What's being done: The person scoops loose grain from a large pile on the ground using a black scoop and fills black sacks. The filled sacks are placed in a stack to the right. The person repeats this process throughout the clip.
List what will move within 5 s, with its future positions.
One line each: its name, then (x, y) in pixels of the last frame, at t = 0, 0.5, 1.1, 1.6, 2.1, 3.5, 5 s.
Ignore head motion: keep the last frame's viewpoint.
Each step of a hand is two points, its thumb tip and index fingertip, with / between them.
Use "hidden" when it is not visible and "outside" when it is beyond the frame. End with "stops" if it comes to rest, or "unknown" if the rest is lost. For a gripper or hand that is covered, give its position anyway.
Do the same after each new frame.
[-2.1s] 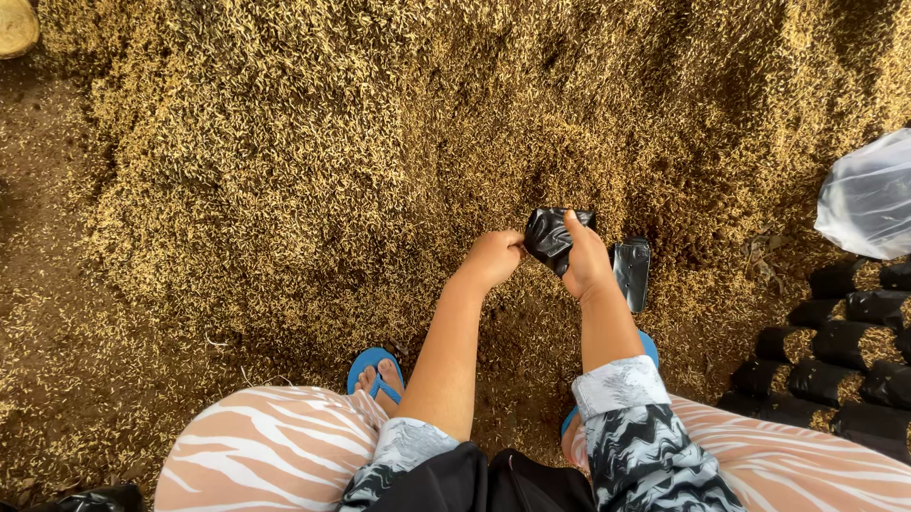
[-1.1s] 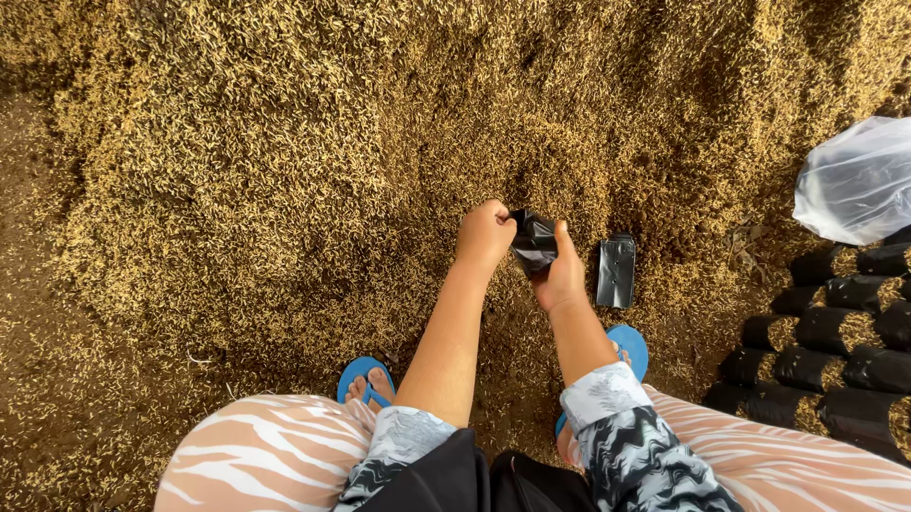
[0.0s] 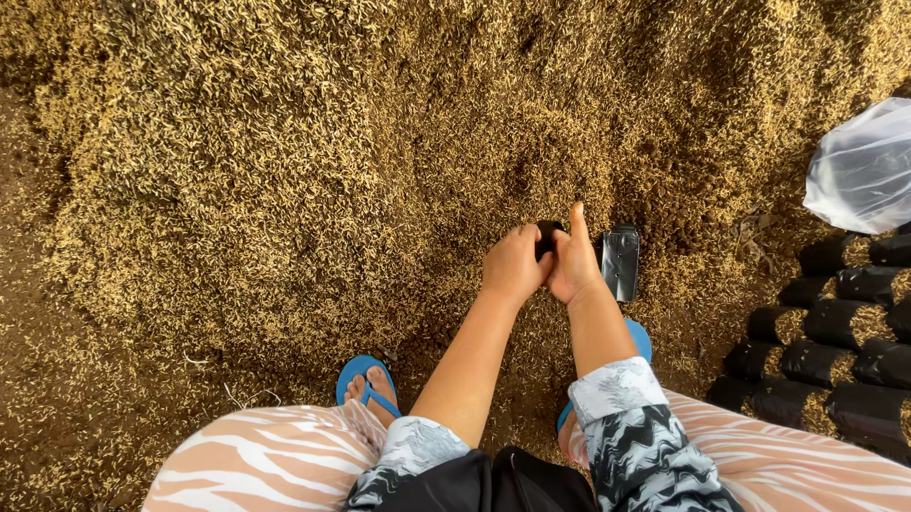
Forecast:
small black plastic planting bag: (547, 238) (529, 254) (536, 272) (532, 257) (530, 259) (535, 265) (511, 230)
left hand: (550, 256)/(535, 241) (502, 239)/(501, 251) (519, 259)/(513, 263) (516, 245)/(509, 247) (518, 247)/(516, 245) (522, 250)/(524, 240) (494, 221)/(495, 218)
right hand: (585, 204)/(526, 226) (552, 154)/(564, 164) (542, 240)/(514, 204) (555, 223)/(553, 206) (548, 249)/(544, 231) (557, 248)/(556, 232) (547, 271)/(528, 250)

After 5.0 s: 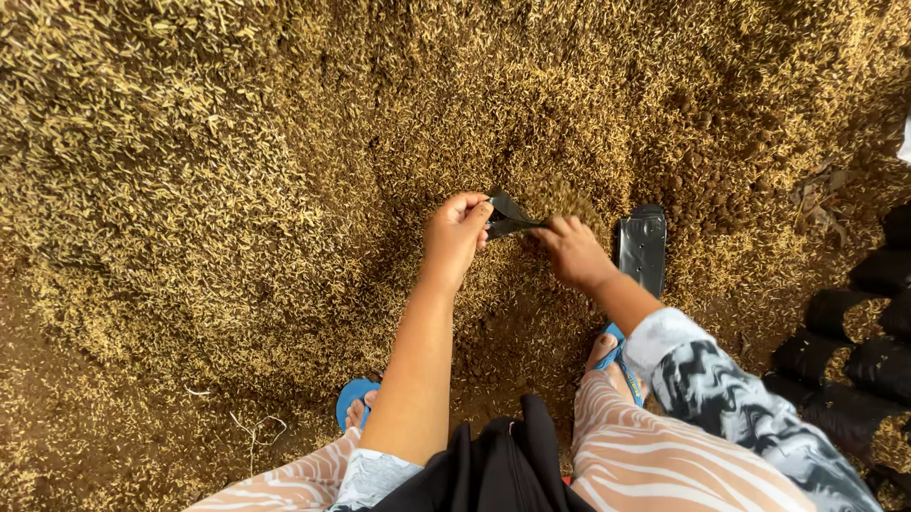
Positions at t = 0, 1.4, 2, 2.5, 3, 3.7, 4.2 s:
small black plastic planting bag: (510, 219) (548, 231) (549, 235) (554, 225) stops
left hand: (488, 212)/(490, 207) (532, 247)/(504, 227) (563, 261)/(522, 218) (539, 230)/(532, 236) (540, 218)/(537, 227) (546, 224)/(548, 237) (541, 229)/(526, 230)
right hand: (559, 251)/(537, 228) (583, 246)/(595, 226) (573, 243)/(576, 231) (562, 267)/(546, 228) (547, 247)/(549, 234) (581, 256)/(566, 237) (563, 251)/(556, 235)

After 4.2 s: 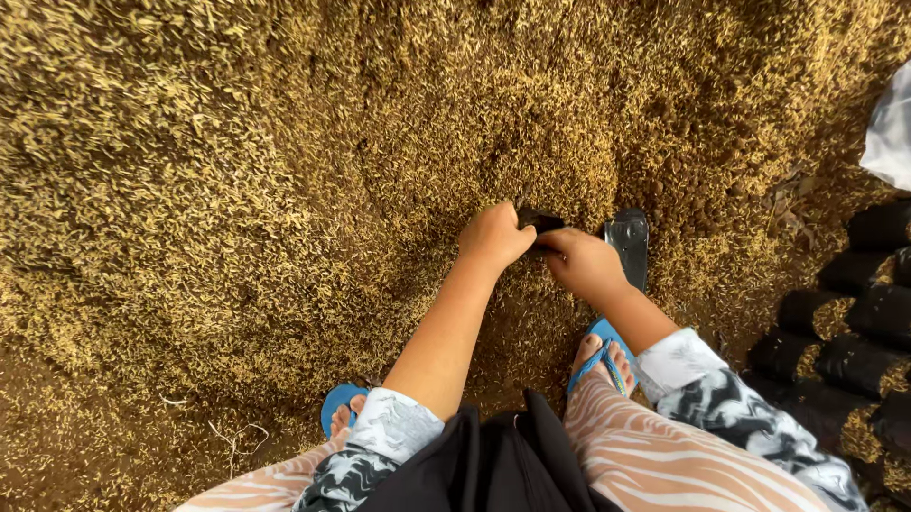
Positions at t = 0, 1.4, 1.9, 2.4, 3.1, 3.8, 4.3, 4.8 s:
left hand: (526, 233)/(512, 234) (533, 243)/(519, 236) (231, 444)/(230, 437) (222, 450)/(212, 444) (520, 282)/(525, 272) (551, 252)/(545, 241) (531, 230)/(519, 223) (520, 238)/(511, 245)
right hand: (549, 254)/(541, 239) (544, 259)/(541, 251) (577, 196)/(575, 185) (548, 185)/(539, 179) (666, 171)/(695, 144) (587, 184)/(591, 169) (577, 227)/(571, 211) (584, 202)/(576, 181)

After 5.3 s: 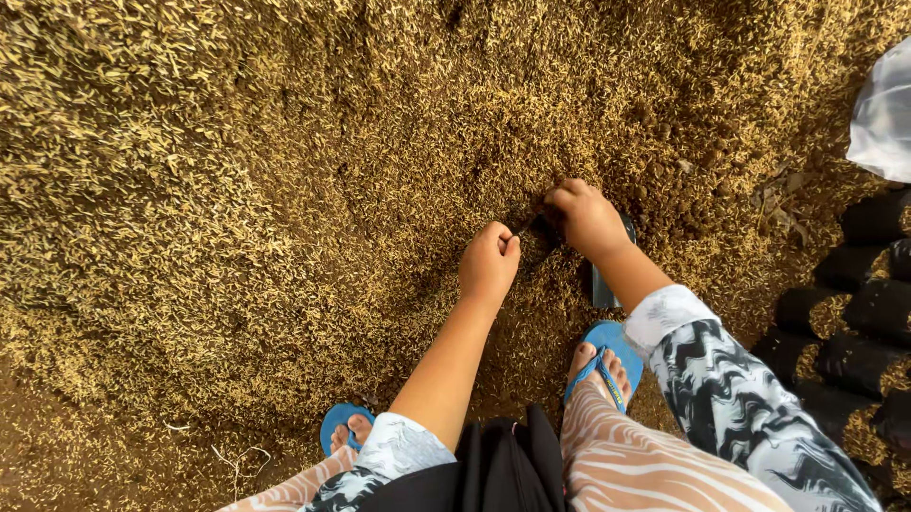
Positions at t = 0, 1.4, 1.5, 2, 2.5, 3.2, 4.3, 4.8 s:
left hand: (516, 240)/(508, 246) (517, 254)/(504, 263) (514, 248)/(505, 258) (420, 213)/(422, 215) (478, 236)/(477, 242) (526, 246)/(505, 231) (519, 252)/(503, 232) (512, 259)/(496, 241)
right hand: (566, 218)/(547, 195) (553, 283)/(527, 260) (549, 278)/(531, 263) (458, 272)/(437, 232) (510, 231)/(511, 209) (535, 249)/(559, 226) (536, 251)/(557, 237) (543, 240)/(554, 230)

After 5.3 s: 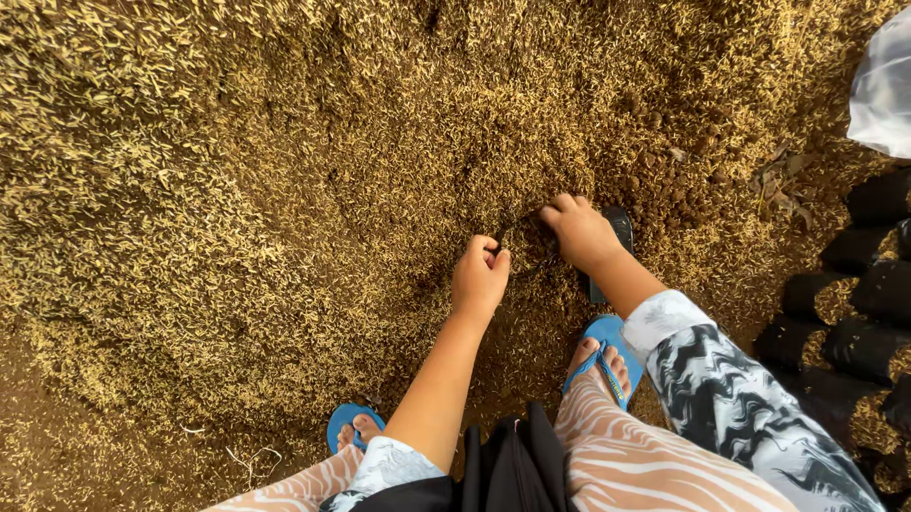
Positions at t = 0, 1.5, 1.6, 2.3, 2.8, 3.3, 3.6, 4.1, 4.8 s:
left hand: (507, 253)/(494, 249) (531, 274)/(524, 275) (530, 269)/(522, 273) (444, 230)/(445, 234) (498, 232)/(499, 234) (504, 239)/(503, 240) (518, 255)/(498, 259) (512, 257)/(502, 263) (506, 250)/(501, 257)
right hand: (567, 236)/(543, 213) (568, 257)/(558, 244) (566, 246)/(558, 236) (506, 246)/(504, 235) (512, 241)/(512, 233) (764, 209)/(792, 178) (567, 183)/(566, 155) (537, 195)/(523, 180) (532, 278)/(524, 237)

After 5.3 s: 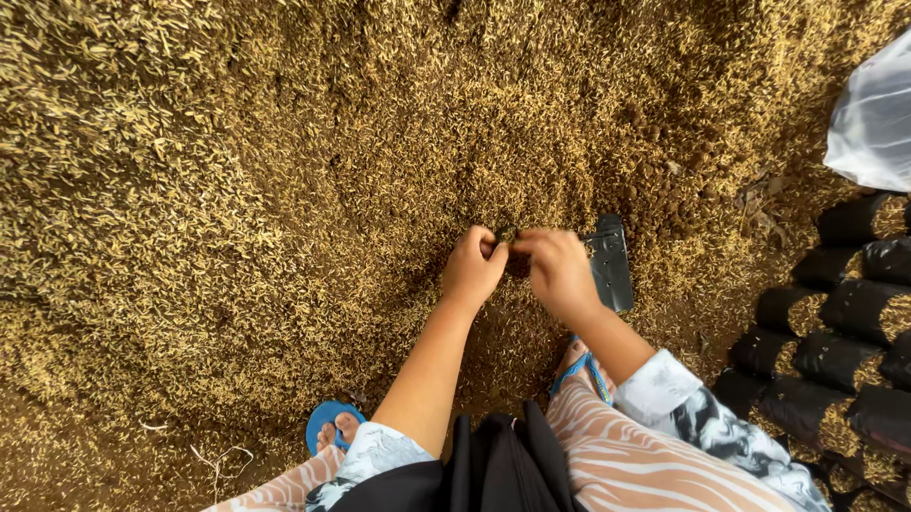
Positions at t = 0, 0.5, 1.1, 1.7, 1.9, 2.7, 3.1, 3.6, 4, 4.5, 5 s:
left hand: (502, 250)/(494, 251) (510, 234)/(503, 233) (509, 253)/(493, 242) (496, 255)/(483, 250) (500, 252)/(488, 258) (515, 237)/(509, 220) (515, 234)/(511, 227) (509, 232)/(510, 229) (510, 234)/(504, 236) (504, 255)/(488, 267) (498, 252)/(487, 268)
right hand: (537, 258)/(519, 242) (522, 231)/(524, 218) (527, 254)/(549, 241) (537, 282)/(545, 269) (546, 255)/(553, 247) (524, 245)/(537, 224) (529, 249)/(532, 227) (504, 291)/(518, 242) (496, 315)/(513, 257) (508, 316)/(514, 256) (513, 278)/(521, 222)

